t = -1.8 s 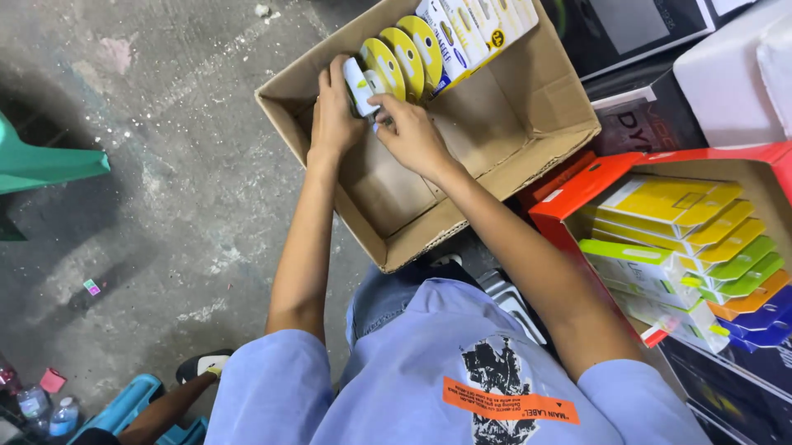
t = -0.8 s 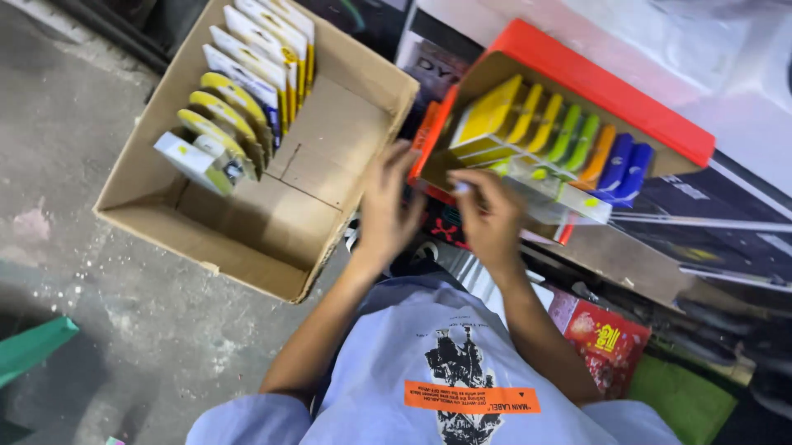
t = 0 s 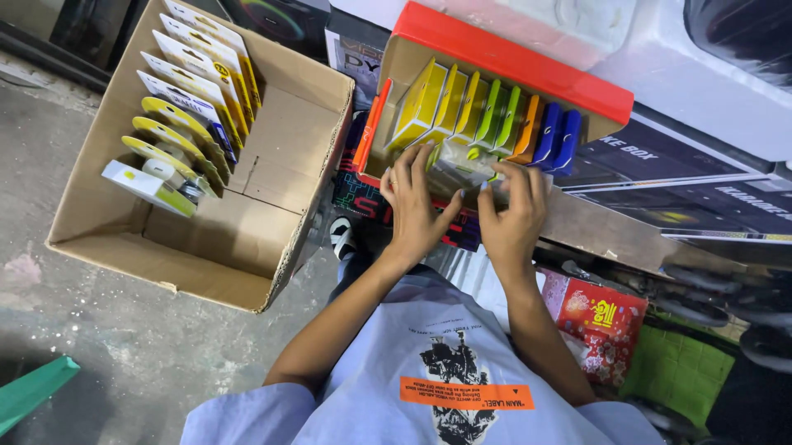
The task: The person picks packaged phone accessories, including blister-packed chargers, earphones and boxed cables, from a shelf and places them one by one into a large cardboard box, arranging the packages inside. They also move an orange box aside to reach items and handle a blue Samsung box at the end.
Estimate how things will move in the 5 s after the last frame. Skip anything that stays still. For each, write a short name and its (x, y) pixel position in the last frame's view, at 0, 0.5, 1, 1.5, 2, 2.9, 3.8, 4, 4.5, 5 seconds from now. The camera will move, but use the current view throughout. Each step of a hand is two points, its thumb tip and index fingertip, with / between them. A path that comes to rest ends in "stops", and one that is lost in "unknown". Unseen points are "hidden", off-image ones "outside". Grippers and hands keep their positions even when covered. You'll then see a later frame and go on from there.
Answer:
small white and lime-green box: (460, 168) (466, 165) (440, 164) (434, 168) (318, 197) (143, 214) (137, 208) stops
small white and lime-green box: (513, 180) (513, 180) (513, 180) (513, 180) (513, 180) (513, 180) (513, 180) (513, 180) (491, 172) (485, 170)
left hand: (461, 197)/(427, 144) (452, 194)/(423, 147) (456, 198)/(404, 143) (453, 194)/(388, 145) (353, 226)/(259, 173) (171, 229)/(100, 208) (180, 212)/(78, 215) (264, 187)/(191, 169) (469, 203)/(459, 154) (485, 219)/(447, 152)
right hand: (487, 188)/(497, 165) (469, 223)/(490, 182) (459, 215)/(467, 179) (451, 207)/(477, 170) (364, 235)/(372, 186) (185, 241)/(183, 221) (273, 188)/(257, 179) (341, 190)/(330, 178) (537, 203)/(551, 185) (509, 211)/(522, 179)

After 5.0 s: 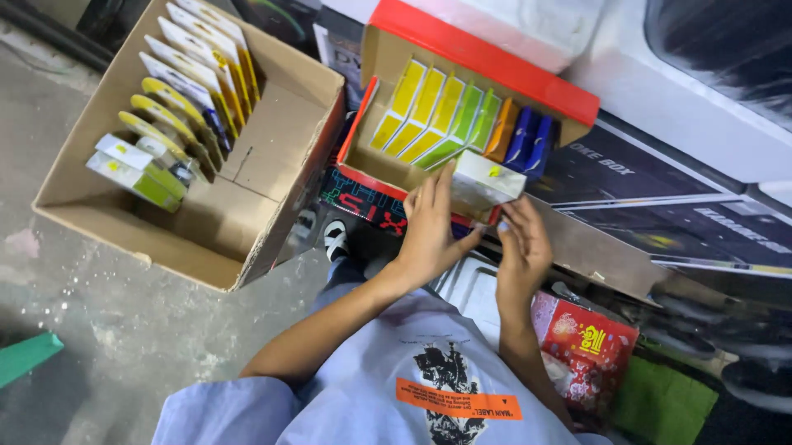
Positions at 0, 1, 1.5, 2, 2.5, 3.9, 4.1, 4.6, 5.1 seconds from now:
small white and lime-green box: (485, 185) (131, 227) (100, 215) (118, 216) (136, 210) stops
yellow hang-tab box: (398, 105) (398, 105) (398, 105) (398, 105) (398, 105) (438, 109) (433, 114) (346, 140) (270, 102)
left hand: (479, 231)/(448, 160) (169, 240)/(67, 222) (132, 230)/(51, 206) (144, 232)/(84, 213) (147, 233)/(62, 203) (419, 116)/(415, 109) (399, 120)/(398, 109) (316, 127)/(317, 119) (238, 93)/(228, 89)
right hand: (504, 226)/(520, 195) (230, 259)/(201, 215) (167, 240)/(154, 211) (170, 231)/(168, 218) (179, 218)/(169, 216) (445, 200)/(440, 192) (477, 177)/(473, 166) (365, 120)/(355, 95) (280, 88)/(281, 86)

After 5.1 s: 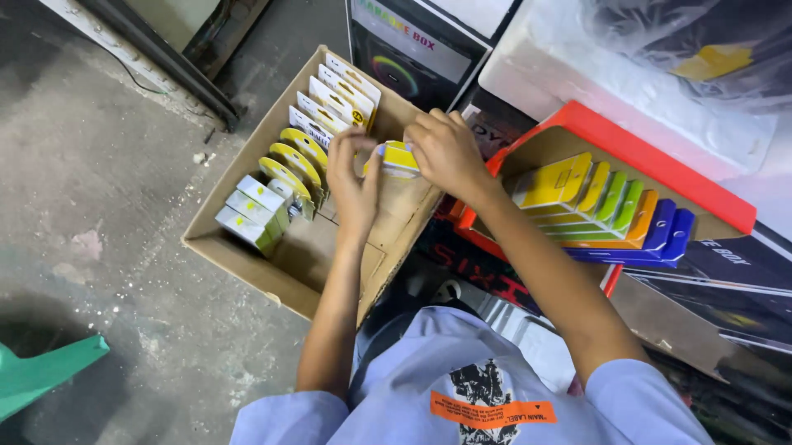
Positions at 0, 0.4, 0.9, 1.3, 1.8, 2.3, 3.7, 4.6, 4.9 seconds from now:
yellow hang-tab box: (398, 158) (402, 134) (401, 120) (400, 120) (407, 123) stops
yellow hang-tab box: (554, 183) (554, 183) (554, 183) (554, 183) (554, 183) (558, 197) (464, 186) (393, 154) (395, 150)
left hand: (378, 150)/(370, 146) (411, 177)/(381, 143) (424, 164)/(381, 123) (421, 166)/(380, 123) (425, 169)/(399, 133) (578, 224)/(575, 203) (444, 165)/(444, 156) (410, 188)/(375, 157) (419, 186)/(379, 152)
right hand: (411, 147)/(412, 145) (411, 116)/(411, 113) (409, 104)/(410, 103) (411, 109)/(414, 105) (445, 178)/(447, 172) (623, 241)/(630, 228) (518, 175)/(517, 170) (417, 146)/(416, 141) (420, 146)/(421, 132)

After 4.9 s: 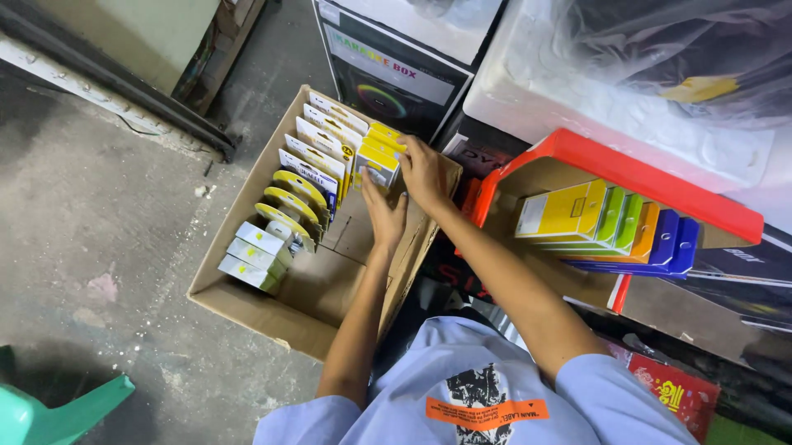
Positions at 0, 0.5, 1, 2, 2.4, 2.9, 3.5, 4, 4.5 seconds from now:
yellow hang-tab box: (563, 210) (563, 210) (567, 203) (548, 239) (411, 191) (365, 179) stops
green earphone box: (608, 218) (608, 218) (608, 218) (608, 218) (608, 218) (608, 218) (608, 218) (608, 218) (585, 216)
left hand: (405, 194)/(362, 165) (391, 196)/(355, 172) (571, 225)/(560, 201) (535, 233)/(539, 224) (394, 214)/(351, 178) (378, 202)/(343, 189) (393, 198)/(345, 180) (391, 205)/(346, 181) (571, 241)/(567, 222)
right hand: (400, 155)/(400, 141) (436, 182)/(438, 172) (607, 232)/(611, 220) (592, 233)/(591, 221) (450, 177)/(447, 166) (383, 173)/(382, 164) (382, 171)/(378, 157) (415, 189)/(415, 175) (608, 240)/(614, 229)

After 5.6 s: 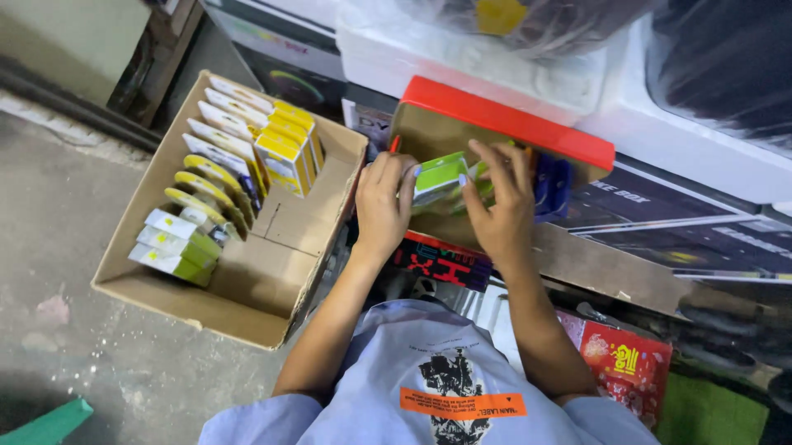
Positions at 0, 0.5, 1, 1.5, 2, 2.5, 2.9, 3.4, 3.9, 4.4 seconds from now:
green earphone box: (438, 178) (360, 201) (252, 202) (352, 194) (449, 167) (451, 166) (442, 174) stops
orange hang-tab box: (521, 186) (521, 186) (521, 186) (521, 186) (517, 185) (517, 190) (525, 228) (432, 234) (285, 207) (273, 189)
left hand: (414, 171)/(411, 165) (326, 181)/(322, 177) (277, 229)/(191, 189) (380, 220)/(313, 169) (468, 191)/(422, 140) (443, 189)/(414, 141) (510, 279)/(495, 214) (409, 266)/(411, 221) (273, 237)/(247, 194) (312, 227)/(272, 197)
right hand: (466, 180)/(473, 143) (385, 172)/(376, 161) (284, 187)/(275, 176) (395, 190)/(390, 176) (527, 194)/(536, 192) (515, 194)/(526, 202) (564, 230)/(562, 241) (479, 222)/(501, 192) (309, 191)/(310, 184) (290, 175)/(291, 172)

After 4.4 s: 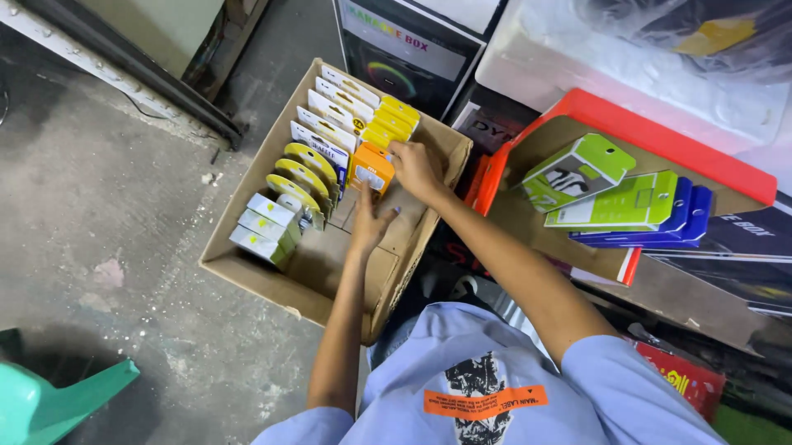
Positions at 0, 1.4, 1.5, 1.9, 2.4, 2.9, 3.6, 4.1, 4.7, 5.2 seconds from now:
green earphone box: (578, 173) (569, 181) (581, 184) (485, 185) (371, 180) (368, 174) stops
green earphone box: (614, 204) (614, 204) (614, 204) (614, 204) (614, 204) (614, 204) (614, 204) (635, 198) (637, 189) (633, 208)
orange hang-tab box: (371, 169) (376, 152) stops
left hand: (399, 210)/(362, 177) (555, 230)/(529, 172) (569, 235)/(526, 169) (497, 215)/(441, 168) (391, 200)/(346, 174) (387, 195)/(344, 171) (414, 190)/(372, 168) (588, 230)/(600, 195) (589, 220)/(595, 183) (574, 236)/(576, 210)
right hand: (392, 156)/(393, 153) (608, 176)/(615, 170) (613, 181)/(620, 173) (532, 179)/(532, 168) (395, 173)/(392, 162) (400, 172)/(393, 155) (493, 183)/(489, 167) (667, 212)/(681, 203) (644, 203)/(659, 188) (632, 241)/(686, 174)

